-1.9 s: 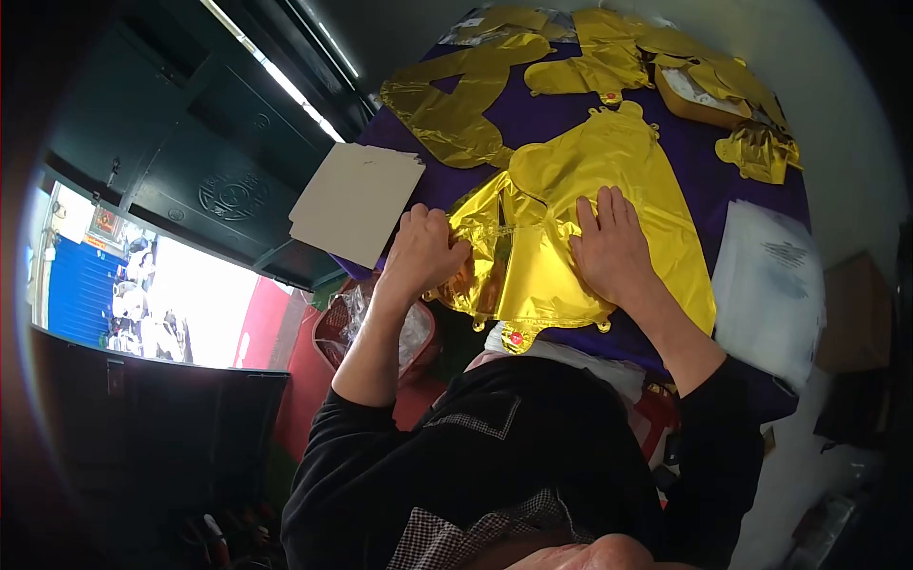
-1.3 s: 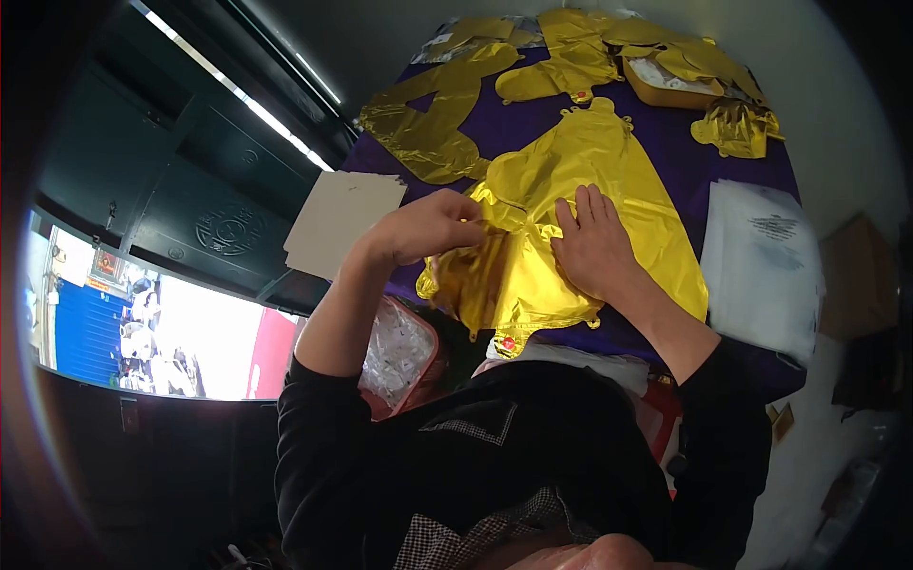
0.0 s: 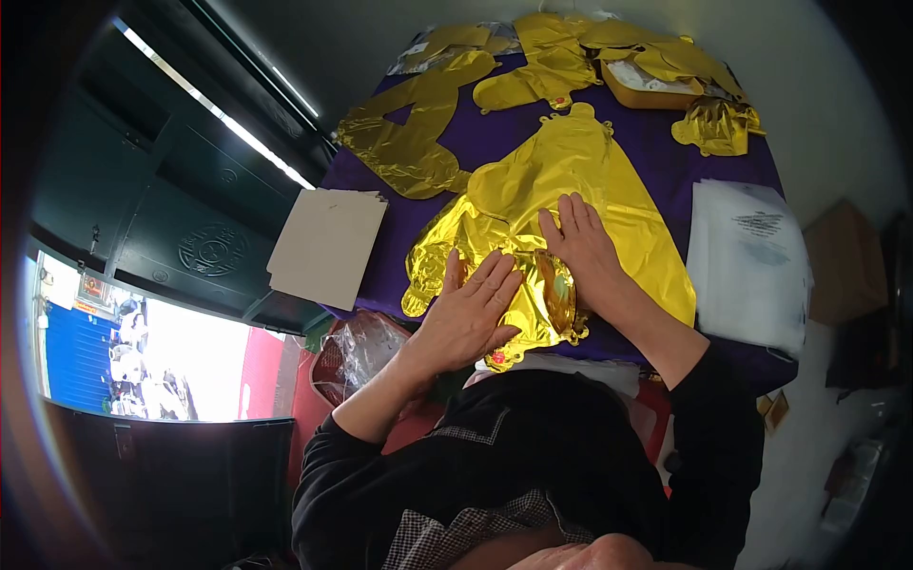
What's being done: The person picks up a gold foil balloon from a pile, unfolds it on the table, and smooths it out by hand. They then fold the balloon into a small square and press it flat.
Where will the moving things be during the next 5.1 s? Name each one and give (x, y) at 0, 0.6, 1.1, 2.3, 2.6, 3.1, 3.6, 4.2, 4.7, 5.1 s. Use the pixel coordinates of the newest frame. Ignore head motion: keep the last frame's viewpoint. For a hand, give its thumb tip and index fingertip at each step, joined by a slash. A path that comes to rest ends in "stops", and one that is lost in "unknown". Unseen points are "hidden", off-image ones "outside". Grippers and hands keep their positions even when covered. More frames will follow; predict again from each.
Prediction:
gold foil balloon: (539, 235) (526, 230) (529, 230) (554, 215) (586, 209) (583, 204) (584, 206) (577, 210) (571, 216) (573, 216)
left hand: (517, 331)/(516, 272) (518, 333)/(514, 274) (513, 331)/(513, 274) (472, 209)/(459, 213) (529, 240)/(550, 239) (516, 222)/(518, 176) (544, 234)/(538, 188) (554, 251)/(541, 195) (556, 254)/(543, 197) unknown
right hand: (565, 249)/(547, 209) (529, 257)/(529, 208) (534, 272)/(544, 219) unknown

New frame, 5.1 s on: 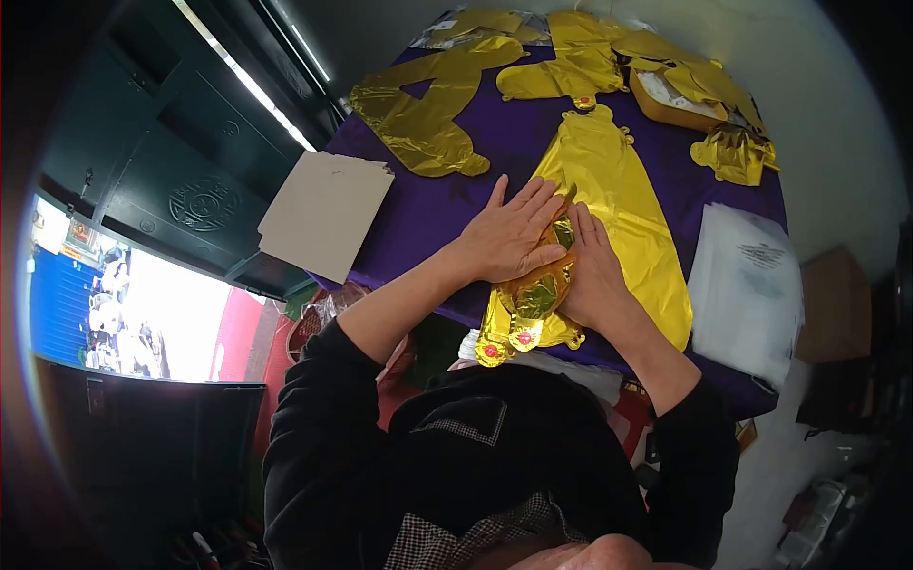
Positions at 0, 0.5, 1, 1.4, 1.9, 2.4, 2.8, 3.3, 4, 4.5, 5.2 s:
gold foil balloon: (585, 218) (576, 231) (578, 228) (583, 228) (588, 224) (591, 233) (584, 231) (588, 234) (591, 231) (573, 234) (568, 232)
right hand: (537, 278)/(549, 219) (585, 257)/(580, 211) (552, 305)/(557, 258) (554, 305)/(558, 257) (574, 282)/(579, 258) (670, 264)/(684, 259) (668, 241)/(673, 248) (676, 262)/(683, 267) (668, 238)/(665, 212) (602, 251)/(597, 203) (578, 274)/(589, 214)

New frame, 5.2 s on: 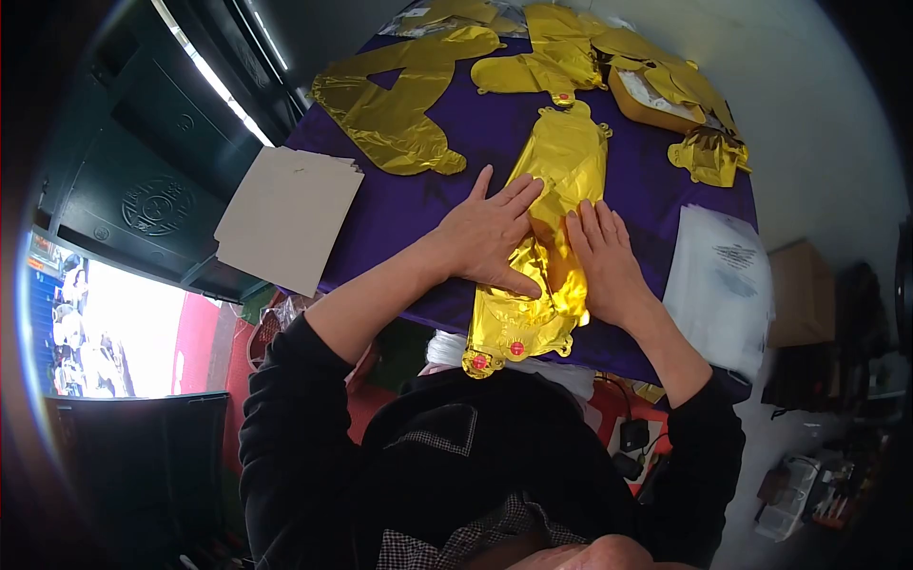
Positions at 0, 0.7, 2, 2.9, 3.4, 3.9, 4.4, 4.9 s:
gold foil balloon: (549, 235) (543, 235) (538, 239) (540, 237) (540, 236) (546, 235) (547, 240) (556, 302)
left hand: (531, 292)/(527, 211) (523, 269)/(539, 203) (456, 260)/(504, 259) (456, 269)/(495, 253) (454, 270)/(498, 262) (457, 273)/(497, 262) (459, 287)/(497, 269) (489, 354)/(504, 341)
right hand: (559, 278)/(571, 216) (535, 309)/(555, 232) unknown

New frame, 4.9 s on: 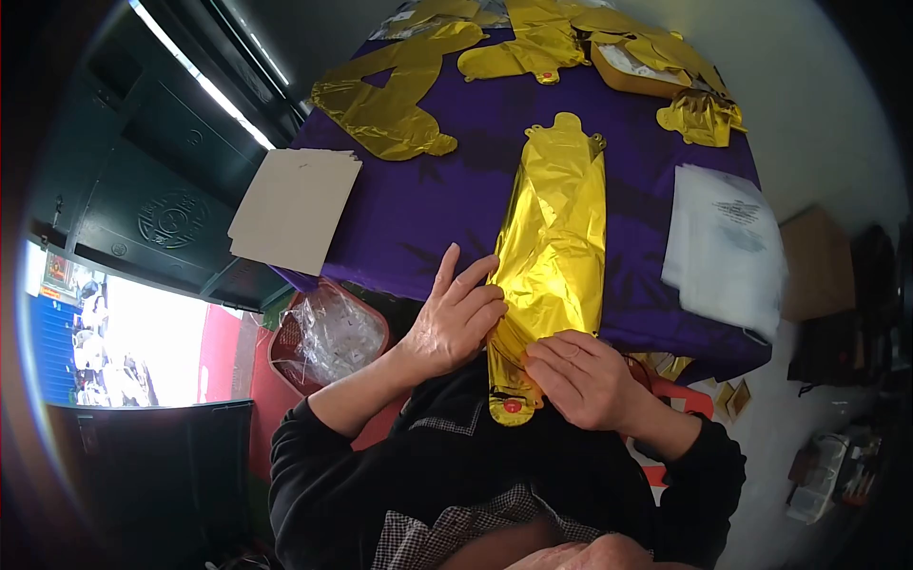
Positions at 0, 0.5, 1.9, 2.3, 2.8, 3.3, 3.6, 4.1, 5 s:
gold foil balloon: (549, 259) (551, 272) (573, 215) (582, 206) (597, 210) (596, 214) (599, 214) (596, 220) (558, 263)
left hand: (490, 320)/(501, 303) (487, 313)/(498, 308) (498, 260)/(498, 245) (506, 255)/(511, 219) (518, 247)/(532, 206) (513, 241)/(530, 205) (516, 220)/(532, 194) (522, 210)/(519, 216) (498, 295)/(514, 312)
right hand: (545, 375)/(540, 363) (598, 335)/(594, 312) (599, 276)/(600, 258) (613, 280)/(642, 230) (617, 287)/(636, 245) (617, 290)/(637, 245) (577, 308)/(606, 255) (572, 315)/(601, 256) (591, 334)/(579, 307)

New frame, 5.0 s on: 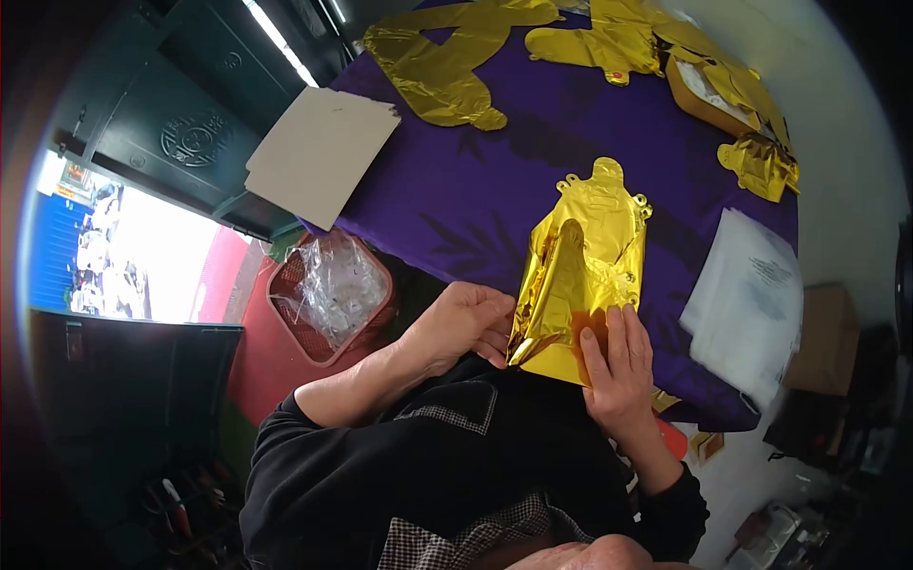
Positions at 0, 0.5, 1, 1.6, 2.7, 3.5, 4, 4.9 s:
gold foil balloon: (582, 278) (569, 285) (564, 283) (560, 283) (611, 223) (619, 220) (618, 220) (592, 315)
left hand: (512, 295)/(524, 316) (511, 318)/(512, 334) (518, 328)/(526, 328) (513, 321)/(511, 320) (541, 203)/(547, 180) (588, 290)/(605, 213) (588, 283)/(604, 215) (541, 396)/(575, 321)
right hand: (594, 358)/(591, 330) (570, 366)/(561, 346) (563, 366)/(557, 349) (554, 367)/(550, 343) (591, 285)/(573, 253) (634, 295)/(651, 241) (589, 337)/(625, 275) (572, 388)/(561, 382)

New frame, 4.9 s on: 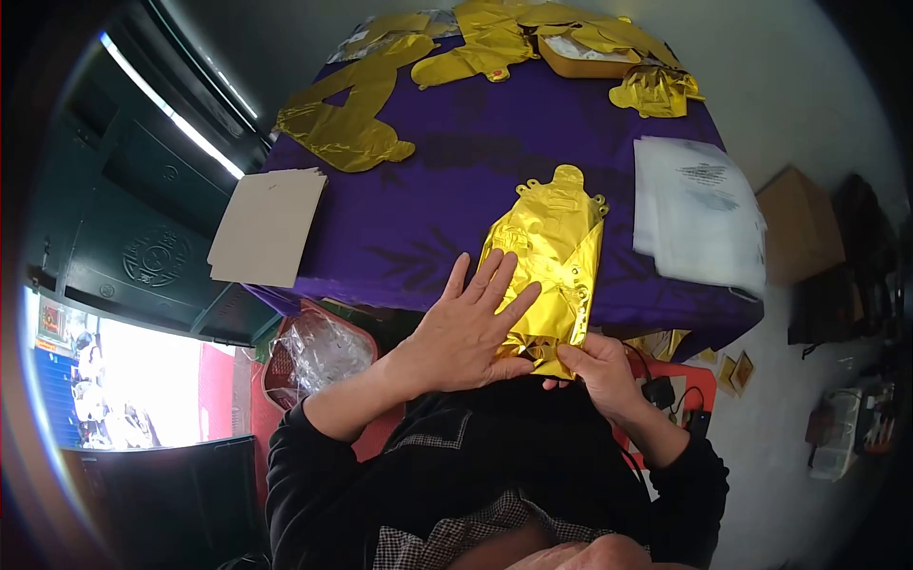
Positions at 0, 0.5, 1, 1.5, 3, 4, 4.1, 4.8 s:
gold foil balloon: (546, 274) (537, 306) (540, 324) (540, 328) (532, 323) (529, 319) stops
left hand: (531, 364)/(532, 283) (479, 342)/(490, 345) (494, 366)/(507, 354) (474, 310)/(491, 326) (490, 323)/(490, 325) (480, 321)/(474, 310) stops
right hand: (560, 349)/(548, 350) (566, 377)/(553, 382) (573, 328)/(558, 325) (571, 334)/(557, 329) (560, 335)/(548, 333) (555, 334)/(545, 332) stops

